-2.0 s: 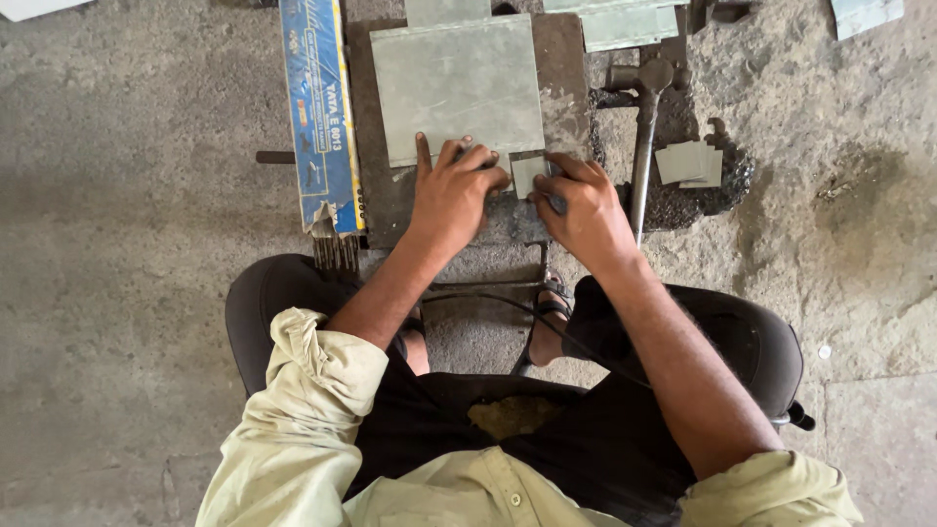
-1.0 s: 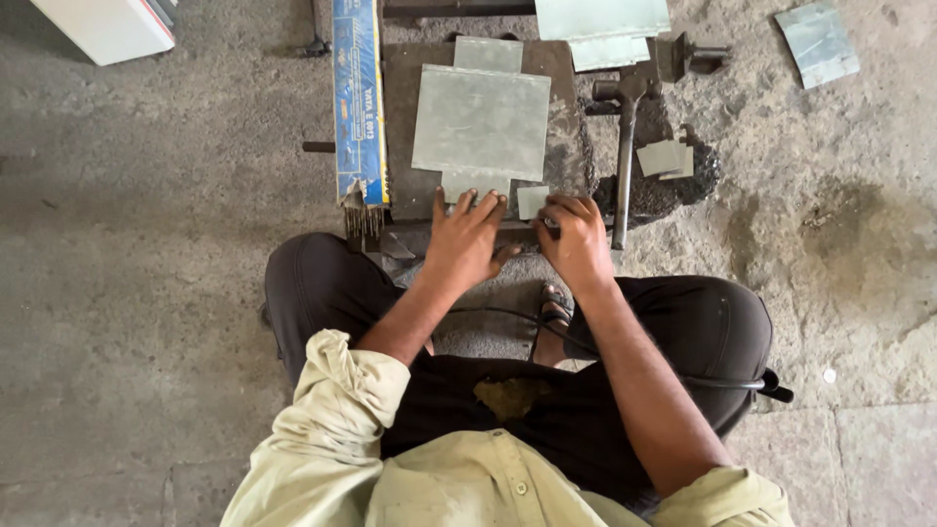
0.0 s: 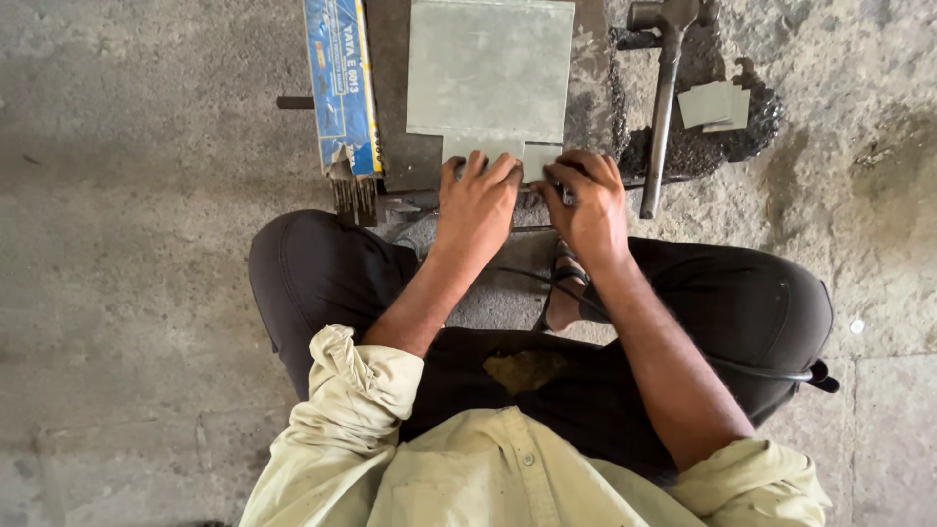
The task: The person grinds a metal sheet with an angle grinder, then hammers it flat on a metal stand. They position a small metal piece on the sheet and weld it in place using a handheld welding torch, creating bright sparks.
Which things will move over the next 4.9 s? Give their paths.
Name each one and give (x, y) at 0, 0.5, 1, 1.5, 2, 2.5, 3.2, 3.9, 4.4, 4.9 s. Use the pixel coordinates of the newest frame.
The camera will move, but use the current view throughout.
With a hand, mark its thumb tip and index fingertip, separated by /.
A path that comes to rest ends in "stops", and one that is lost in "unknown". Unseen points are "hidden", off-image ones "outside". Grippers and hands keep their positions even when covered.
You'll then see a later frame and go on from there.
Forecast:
black welding electrode holder: (823, 378) (823, 378) (823, 378) (823, 378) (823, 378) (823, 378) (823, 378) (823, 378) (814, 339) outside
left hand: (502, 189)/(509, 177) (501, 197)/(509, 180) (508, 197)/(510, 171) (504, 209)/(509, 181) (509, 213)/(512, 193) (510, 208)/(519, 173) (508, 203)/(525, 161) (526, 201)/(531, 167) (527, 197)/(536, 165) (527, 186)/(533, 155)
right hand: (542, 184)/(551, 167) (544, 183)/(551, 167) (539, 178)/(555, 168) (546, 184)/(551, 173) (543, 181)/(548, 169) (547, 177)/(550, 165) (549, 175)/(552, 164) (637, 203)/(661, 170) (817, 345)/(775, 332) outside

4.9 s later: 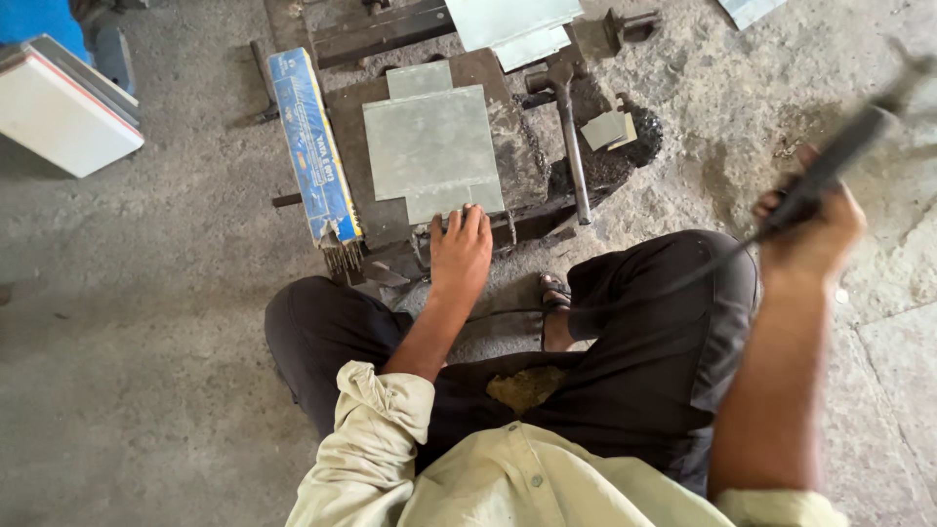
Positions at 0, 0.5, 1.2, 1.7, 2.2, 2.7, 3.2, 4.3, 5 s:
black welding electrode holder: (846, 146) (679, 160) (661, 162) stops
left hand: (480, 237)/(479, 213) (470, 240)/(475, 209) (469, 241)/(473, 213) (464, 250)/(471, 207) (463, 243)/(471, 204) stops
right hand: (824, 187)/(793, 164) (642, 182)/(694, 150) (628, 183)/(678, 149) (633, 184)/(681, 153) (636, 182)/(687, 150) (638, 183)/(686, 152) (630, 183)/(679, 149) (626, 186)/(677, 154) (634, 182)/(686, 154)

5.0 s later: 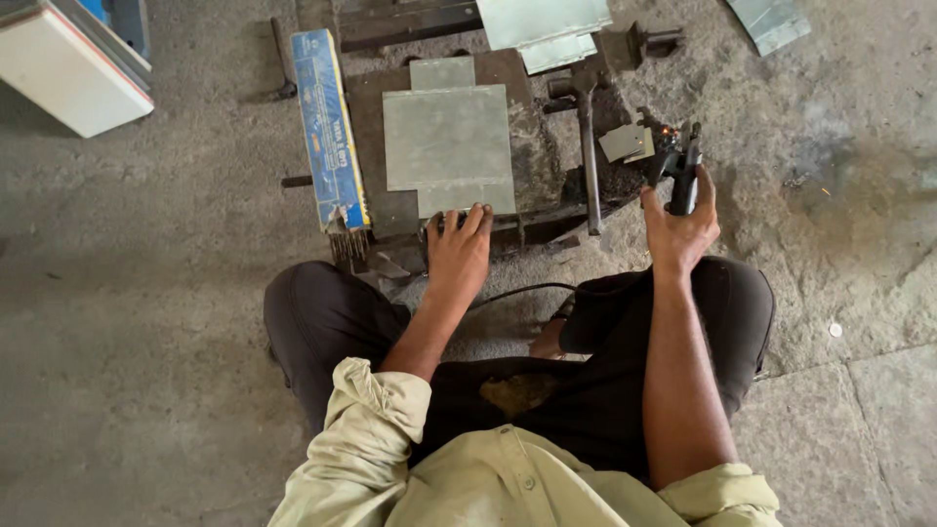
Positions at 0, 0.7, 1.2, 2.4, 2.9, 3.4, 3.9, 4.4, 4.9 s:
black welding electrode holder: (684, 173) (686, 176) (689, 193) (528, 224) (527, 223) (527, 225) (547, 220) (527, 225) (531, 224)
right hand: (649, 190)/(703, 166) (662, 192)/(705, 176) (720, 184)/(701, 179) (528, 267)/(545, 214) (527, 267)/(544, 215) (528, 268)/(545, 217) (539, 254)/(559, 218) (527, 269)/(543, 216) (524, 265)/(541, 209)

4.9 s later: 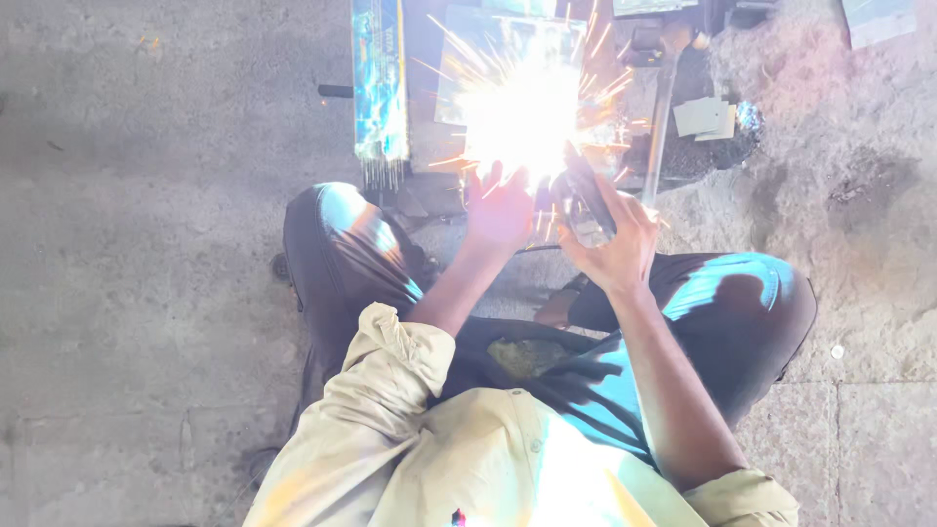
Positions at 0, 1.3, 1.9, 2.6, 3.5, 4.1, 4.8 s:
black welding electrode holder: (586, 187) (584, 188) (584, 190) (662, 168) (688, 160) (715, 171) (737, 165)
left hand: (522, 199)/(532, 173) (515, 202)/(539, 167) (517, 203)/(535, 179) (517, 201)/(539, 163) (508, 201)/(532, 172) (510, 191)/(528, 175) (574, 130)/(588, 93)
right hand: (568, 230)/(601, 173) (572, 235)/(601, 182) (572, 234)/(603, 180) (644, 203)/(681, 164) (681, 199)/(708, 162) (726, 194)/(725, 175) (746, 185)/(738, 177)

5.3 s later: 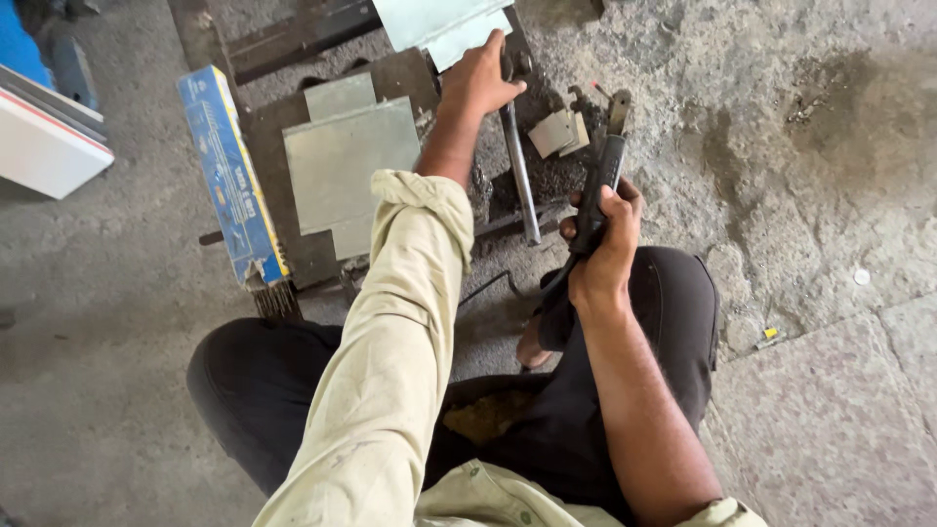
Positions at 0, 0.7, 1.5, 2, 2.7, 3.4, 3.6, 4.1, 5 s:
black welding electrode holder: (602, 171) (593, 167) (553, 174) (544, 193) (470, 274) (490, 284) (486, 283) (473, 287) (474, 287)
metal-handled hammer: (511, 132) (254, 258) (305, 242) (364, 234) (389, 255) (400, 259) stops
left hand: (521, 87)/(499, 47) (281, 189)/(238, 188) (347, 216)/(317, 200) (384, 186)/(379, 183) (416, 195)/(417, 198) (410, 197)/(418, 208) (409, 202)/(421, 210) (407, 208)/(423, 213) (413, 203)/(419, 214)
right hand: (610, 194)/(612, 174) (606, 185)/(606, 168) (560, 199)/(566, 173) (542, 220)/(554, 189) (459, 306)/(473, 243) (471, 310)/(500, 255) (460, 308)/(491, 254) (451, 310)/(477, 252) (447, 309)/(475, 256)

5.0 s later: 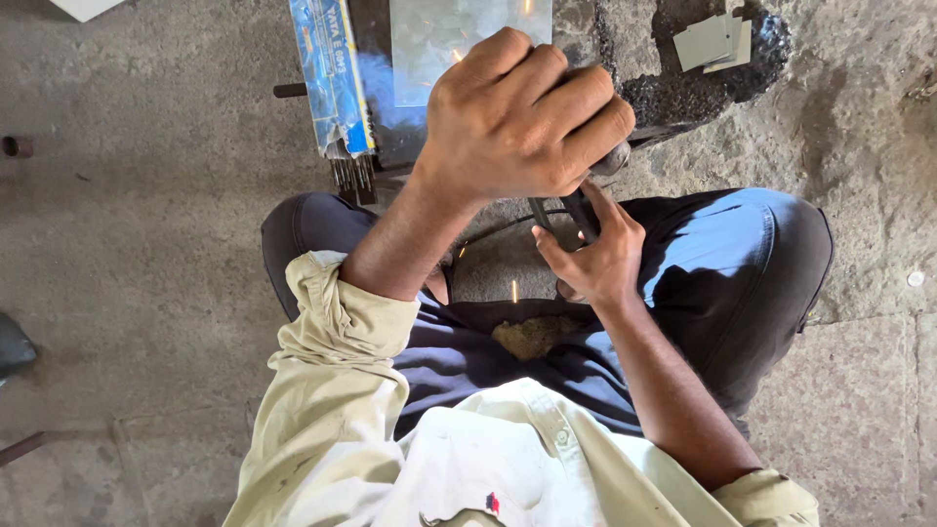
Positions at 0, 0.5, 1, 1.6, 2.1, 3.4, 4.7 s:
black welding electrode holder: (572, 209) (609, 196) (629, 168) (644, 145) (655, 140) (892, 185) (824, 323)
metal-handled hammer: (593, 149) (594, 149) (592, 148) (561, 123) hidden (512, 137) (594, 86)
left hand: (594, 80)/(593, 98) (596, 80)/(598, 97) (592, 83)/(601, 97) (554, 73)/(552, 58) unknown
right hand: (538, 229)/(580, 175) (567, 211)/(620, 173) (593, 200)/(644, 153) (612, 188)/(658, 146) (619, 184)/(663, 141) (891, 246)/(860, 186) (595, 113)/(617, 86)

